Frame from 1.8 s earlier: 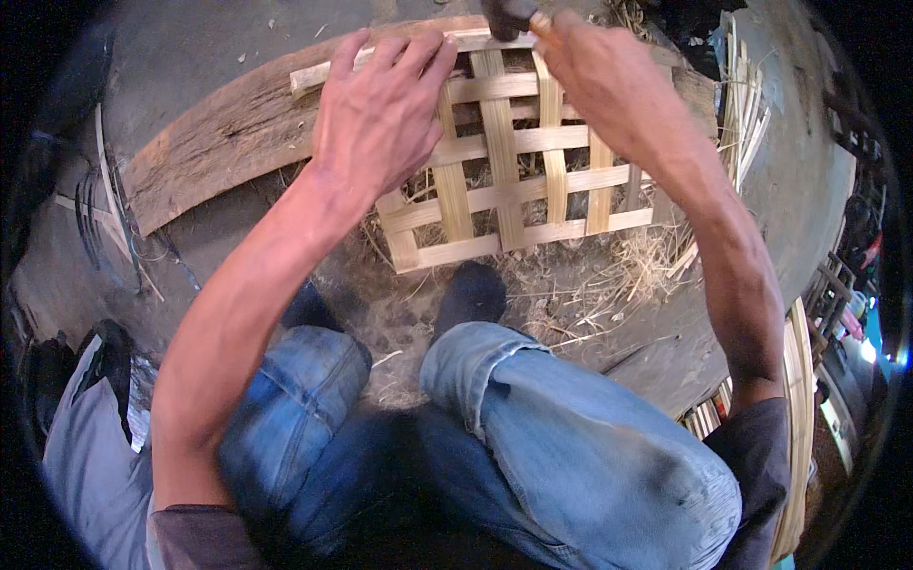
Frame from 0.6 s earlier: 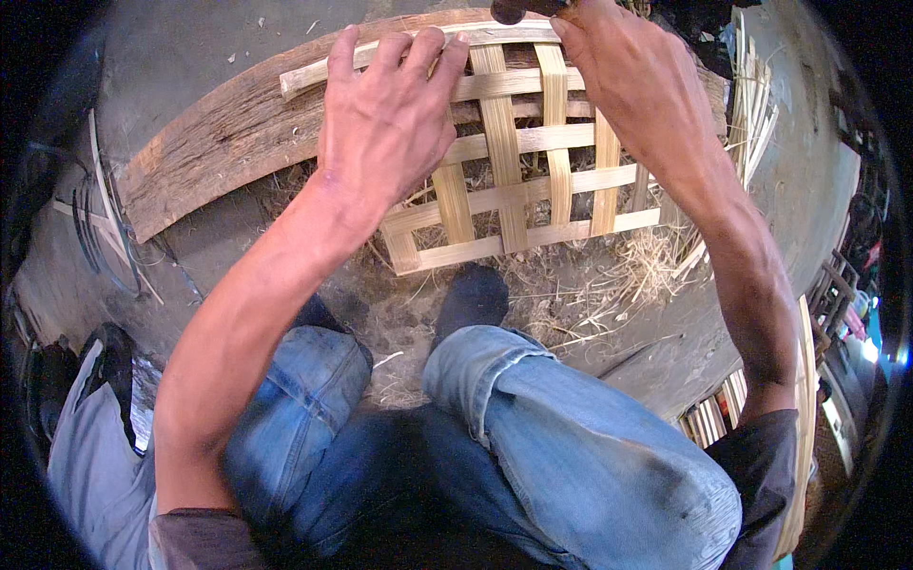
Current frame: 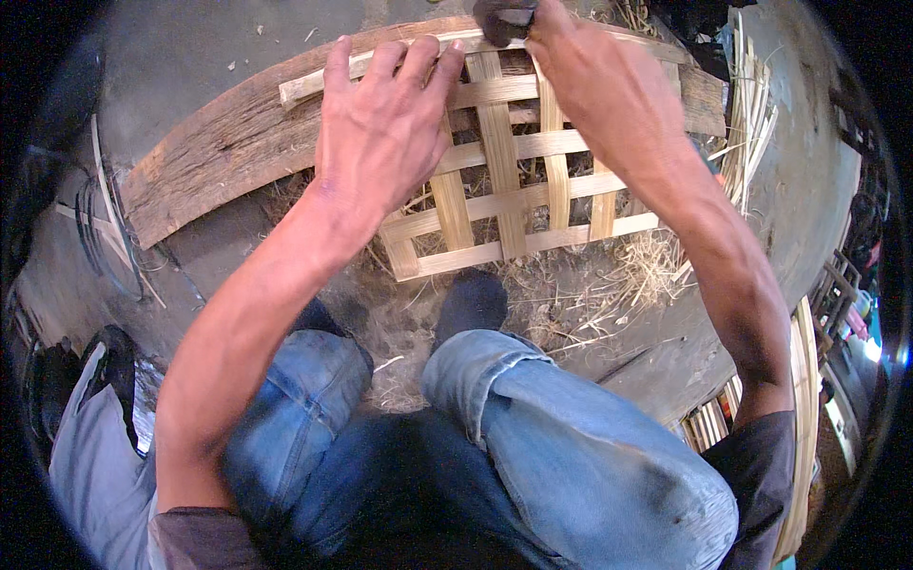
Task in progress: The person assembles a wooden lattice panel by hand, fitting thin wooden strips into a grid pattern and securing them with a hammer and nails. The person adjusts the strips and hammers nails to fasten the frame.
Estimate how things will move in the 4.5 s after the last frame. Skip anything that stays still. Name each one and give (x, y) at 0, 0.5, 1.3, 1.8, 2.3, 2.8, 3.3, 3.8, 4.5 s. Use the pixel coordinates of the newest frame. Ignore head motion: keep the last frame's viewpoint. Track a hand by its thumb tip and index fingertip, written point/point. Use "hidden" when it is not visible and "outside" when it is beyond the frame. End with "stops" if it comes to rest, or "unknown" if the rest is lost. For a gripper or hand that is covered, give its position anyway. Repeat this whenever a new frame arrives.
woven bamboo lattice panel: (525, 147) (529, 142) (521, 145) (527, 144) (525, 140) (516, 143) (518, 140) (522, 134) (546, 118)
claw hammer with orange and green handle: (516, 20) (520, 28) (497, 15) (516, 14) (564, 57) (555, 54) (474, 196) (578, 256) (654, 248)
left hand: (425, 108)/(451, 47) (423, 114)/(455, 44) (418, 109)/(445, 45) (422, 113)/(451, 48) (365, 59)/outside (307, 94)/(290, 81) (439, 44)/(445, 23) (423, 55)/(422, 29) (439, 44)/(431, 20)
right hand: (558, 53)/(575, 42) (528, 63)/(547, 50) (548, 30)/(567, 38) (553, 44)/(567, 36) (550, 80)/(565, 75) (544, 82)/(554, 82) (457, 226)/(456, 196) (569, 239)/(561, 230) (683, 229)/(676, 217)

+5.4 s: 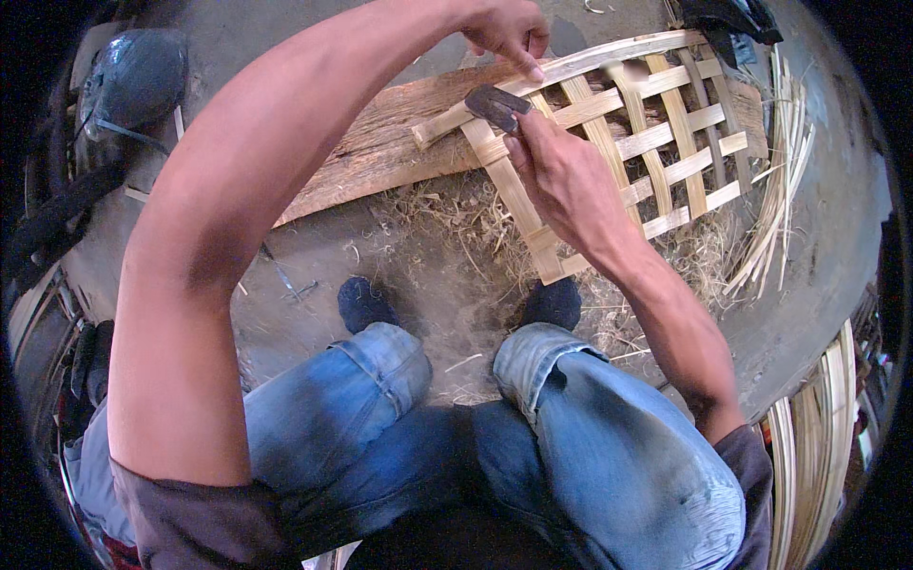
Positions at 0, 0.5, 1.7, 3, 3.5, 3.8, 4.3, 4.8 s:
woven bamboo lattice panel: (616, 145) (611, 147) (610, 145) (614, 155) (601, 154) (594, 155) (593, 163) (595, 166)
claw hammer with orange and green handle: (508, 117) (509, 110) (511, 101) (495, 116) (493, 92) (479, 95) (469, 88) (471, 88)
left hand: (529, 79)/(511, 59) (407, 110)/(391, 76) (535, 88)/(534, 60) (545, 72)/(536, 46) (425, 124)/(412, 74) (429, 125)/(415, 74) (431, 120)/(415, 76) (425, 127)/(416, 77)
right hand: (513, 140)/(529, 137) (508, 139)/(525, 135) (501, 124)/(509, 127) (509, 143)/(522, 134) (503, 117)/(513, 99) (494, 116)/(494, 89) (488, 105)/(494, 85) (487, 111)/(504, 93)

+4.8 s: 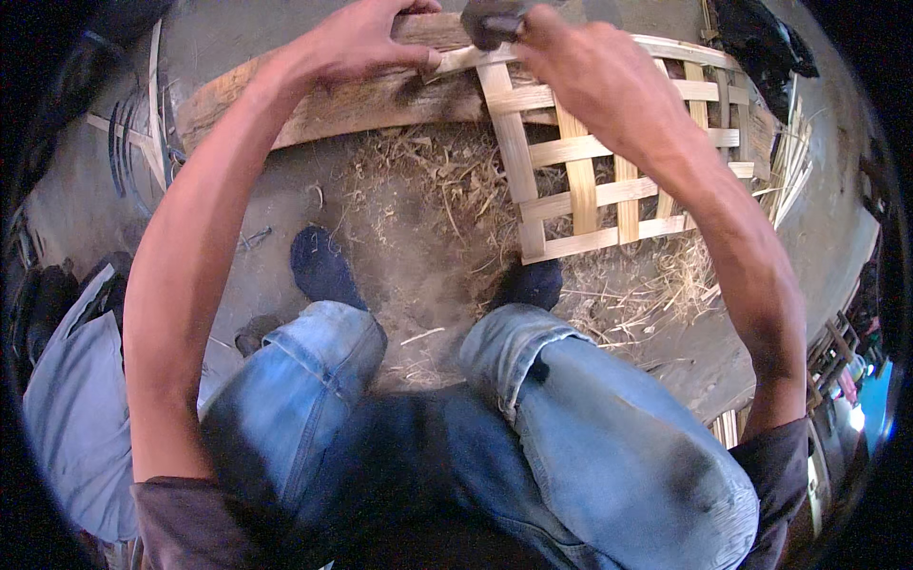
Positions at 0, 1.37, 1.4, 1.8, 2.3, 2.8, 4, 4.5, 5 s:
woven bamboo lattice panel: (616, 140) (626, 152) (626, 152) (623, 144) (627, 146) (622, 138) (562, 118) (744, 1) outside
claw hammer with orange and green handle: (502, 26) (699, 64) (700, 65) (687, 44) (736, 71) (739, 178) (766, 192) (751, 201) (751, 201)
left hand: (430, 63)/(430, 13) (488, 32)/outside (505, 24)/outside (563, 49)/outside (573, 49)/(574, 17) (626, 56)/(622, 41) (526, 45)/(535, 22) unknown
right hand: (516, 52)/(536, 41) (671, 73)/(674, 88) (672, 73)/(676, 87) (656, 59)/(672, 75) (713, 77)/(716, 92) (713, 170)/(709, 182) (746, 188)/(748, 191) (701, 170)/(672, 162) (694, 115)/(653, 98)

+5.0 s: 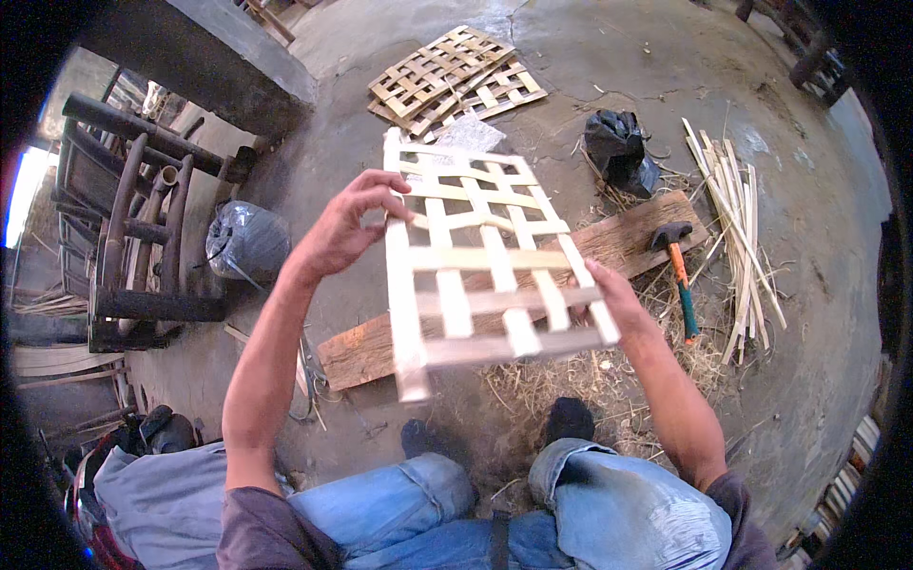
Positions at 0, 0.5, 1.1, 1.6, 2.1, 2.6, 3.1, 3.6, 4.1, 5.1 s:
woven bamboo lattice panel: (485, 249) (504, 270) (493, 284) (500, 283) (498, 290) (498, 290) (498, 290) (498, 290) (498, 290) (480, 270)
long thin bamboo strip: hidden hidden hidden (737, 221) (743, 194) (543, 219) (480, 286) (494, 387) (529, 410) (509, 332)
left hand: (398, 235)/(405, 220) (427, 233)/(446, 205) (438, 239)/(444, 223) (441, 245)/(451, 225) (431, 232)/(431, 205) (365, 204)/(392, 190) (350, 262)/(358, 257) (387, 408)/(386, 404) (426, 395)/(434, 386) (398, 354)/(402, 348)
right hand: (591, 259)/(566, 269) (526, 360)/(521, 359) (602, 322)/(602, 321) (762, 301)/(765, 290) (741, 273)/(731, 259) (656, 277)/(655, 250) (610, 318)/(603, 306) (612, 347)/(614, 343) (626, 351)/(625, 339) (611, 304)/(612, 303)

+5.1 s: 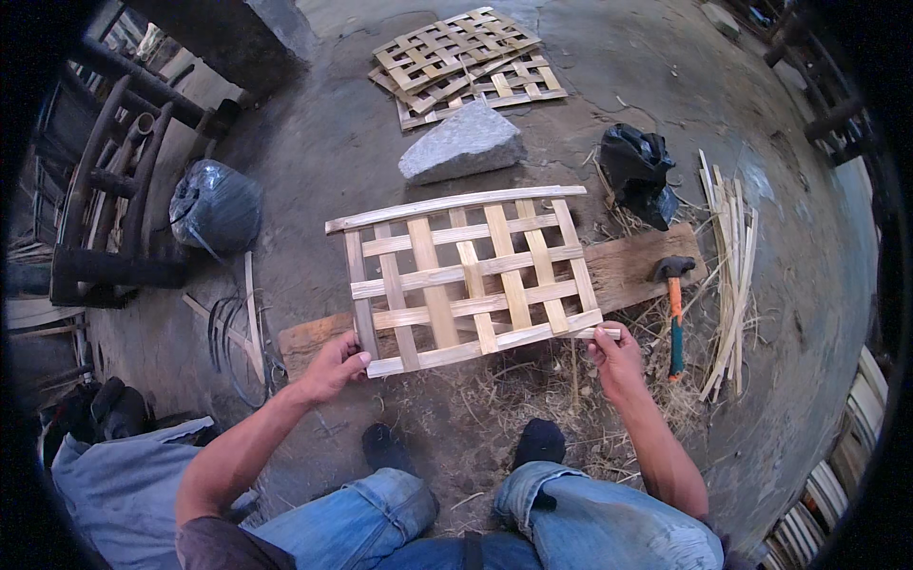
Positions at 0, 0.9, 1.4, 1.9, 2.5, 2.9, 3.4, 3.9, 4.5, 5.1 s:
woven bamboo lattice panel: (468, 274) (471, 273) (473, 271) (468, 271) (470, 269) (472, 271) (467, 273) (463, 266) (465, 257) (502, 249)
long thin bamboo strip: (492, 346) (494, 340) (492, 339) (487, 340) (486, 336) (491, 337) (501, 333) (492, 325) (483, 328) (483, 322)
left hand: (369, 357)/(374, 349) (373, 348)/(375, 344) (373, 346)/(377, 341) (369, 345)/(373, 341) (374, 338)/(377, 340) (374, 341)/(377, 341) (373, 350)/(375, 350) (363, 336)/(369, 333) (363, 329)/(366, 326) (363, 340)/(368, 321)
right hand: (600, 329)/(600, 327) (624, 311)/(618, 311) (627, 304)/(626, 303) (614, 309)/(613, 302) (608, 309)/(611, 324) (615, 303)/(614, 316) (626, 292)/(626, 295) (624, 296)/(624, 301) (586, 265)/(593, 265) (614, 255)/(608, 255)

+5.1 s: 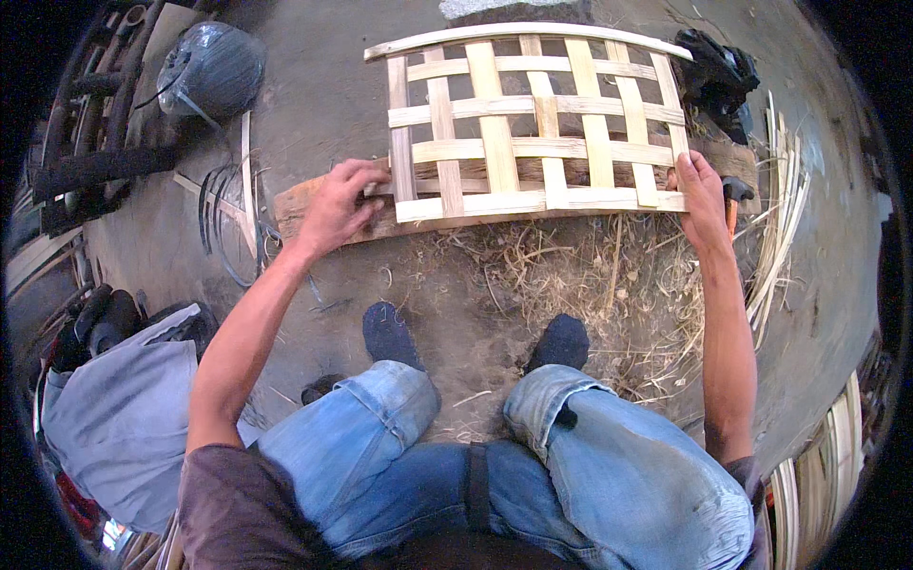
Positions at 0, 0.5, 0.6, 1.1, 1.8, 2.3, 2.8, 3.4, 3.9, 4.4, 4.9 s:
woven bamboo lattice panel: (542, 123) (523, 132) (525, 131) (521, 124) (517, 125) (517, 121) (525, 118) (522, 119) stops
long thin bamboo strip: (525, 188) (522, 208) stops
gray stone block: (514, 9) (514, 9) (514, 9) (514, 9) (514, 9) outside (530, 21) (522, 24) (524, 28) stops
left hand: (375, 199)/(382, 176) (379, 213)/(385, 203) (377, 212)/(383, 202) (370, 216)/(380, 195) (365, 130)/(363, 118) (511, 10)/outside (514, 10)/(515, 2) (520, 19)/outside (511, 17)/outside (339, 198)/(337, 166) (390, 223)/(382, 194)
right hand: (678, 153)/(669, 151) (659, 155)/(652, 156) (659, 157)/(652, 158) (649, 157)/(644, 159) (641, 158)/(640, 160) (637, 166)/(636, 165) (640, 170)/(638, 168) (640, 169)/(639, 169) (637, 163)/(635, 165) (671, 214)/(676, 193) (660, 224)/(665, 195)

